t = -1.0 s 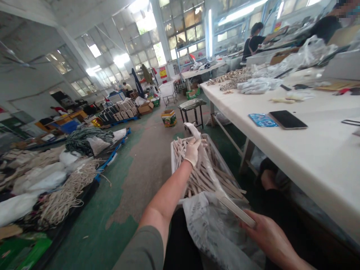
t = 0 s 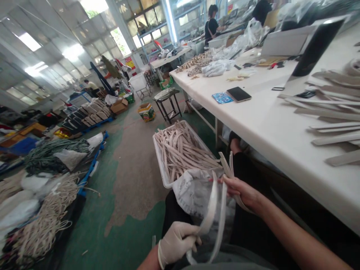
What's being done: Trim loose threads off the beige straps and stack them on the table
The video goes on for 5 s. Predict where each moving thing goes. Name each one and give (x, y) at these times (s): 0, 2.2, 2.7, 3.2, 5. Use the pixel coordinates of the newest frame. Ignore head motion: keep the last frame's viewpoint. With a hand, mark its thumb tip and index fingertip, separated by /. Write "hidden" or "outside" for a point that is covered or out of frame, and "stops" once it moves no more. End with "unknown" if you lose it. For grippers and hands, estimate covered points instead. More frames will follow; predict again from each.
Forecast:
bunch of beige straps: (229, 176) (247, 197) (244, 196) (250, 182) (218, 188)
right hand: (222, 176)/(215, 183) (252, 202)/(247, 198) (250, 201)/(244, 197) (240, 191)/(238, 197) (209, 196)/(210, 203)

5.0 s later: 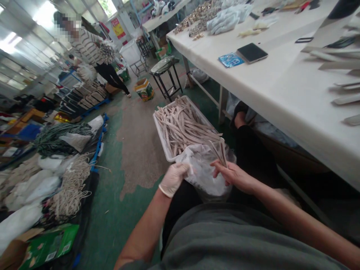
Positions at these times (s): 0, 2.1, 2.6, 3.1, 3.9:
bunch of beige straps: (220, 155) hidden (209, 172) (205, 174) (218, 174)

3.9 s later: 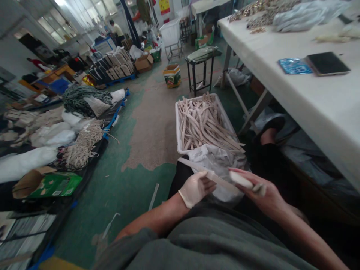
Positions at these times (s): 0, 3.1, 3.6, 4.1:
bunch of beige straps: (241, 181) (262, 156) (289, 182) (285, 176)
left hand: (206, 171)/(210, 174) (204, 92)/(196, 89) (238, 173)/(230, 174) (222, 152)/(217, 156)
right hand: (236, 183)/(229, 176) (267, 166)/(260, 156) (278, 181)/(271, 182) (274, 176)/(265, 174)

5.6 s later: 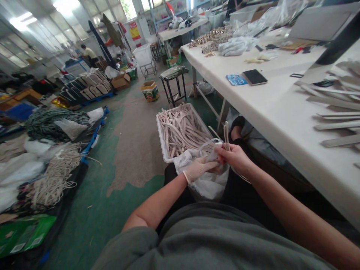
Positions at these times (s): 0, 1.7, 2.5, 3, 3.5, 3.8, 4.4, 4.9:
bunch of beige straps: (227, 139) (209, 162) (220, 171) (216, 183) (211, 180) (198, 177) (204, 175) (198, 174)
thin white wrapping strip: (209, 146) (204, 181) (132, 142) (173, 171) (173, 173) (170, 174) (164, 175) (161, 175)
left hand: (218, 160)/(219, 162) (207, 180)/(208, 186) (122, 135)/(128, 137) (184, 175)/(186, 178) (187, 177)/(190, 178) (189, 176)/(192, 178) (178, 175)/(181, 175) (178, 174)/(182, 175)
right hand: (212, 147)/(219, 152) (202, 173)/(205, 174) (211, 178)/(215, 188) (208, 189)/(217, 198) (208, 185)/(213, 193) (200, 180)/(205, 189) (201, 179)/(209, 185) (196, 180)/(205, 187)

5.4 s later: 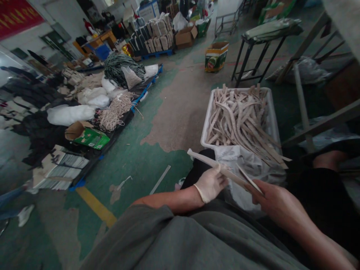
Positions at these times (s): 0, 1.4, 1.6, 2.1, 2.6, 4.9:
bunch of beige straps: (247, 181) (263, 190) (259, 184) (273, 198) outside (341, 229)
thin white wrapping strip: (197, 155) (211, 158) (214, 160) (218, 167) (218, 129) hidden
left hand: (221, 165)/(224, 167) (231, 165)/(234, 168) (238, 172)/(242, 176) (232, 170)/(245, 183) (221, 142)/(225, 143) unknown
right hand: (242, 185)/(250, 196) (252, 189)/(258, 207) (258, 185)/(255, 196) (273, 197)/(261, 195) unknown

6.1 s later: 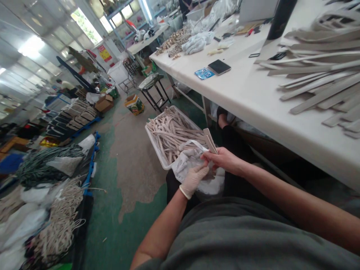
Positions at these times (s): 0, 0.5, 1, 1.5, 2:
bunch of beige straps: (211, 143) (207, 151) (214, 162) (203, 174) (195, 179)
thin white wrapping strip: (196, 147) (203, 172) (139, 171) (172, 178) (170, 178)
right hand: (199, 153)/(201, 160) (199, 159)/(202, 164) (213, 166)/(212, 179) (201, 180)/(210, 195) (189, 186)/(201, 196)

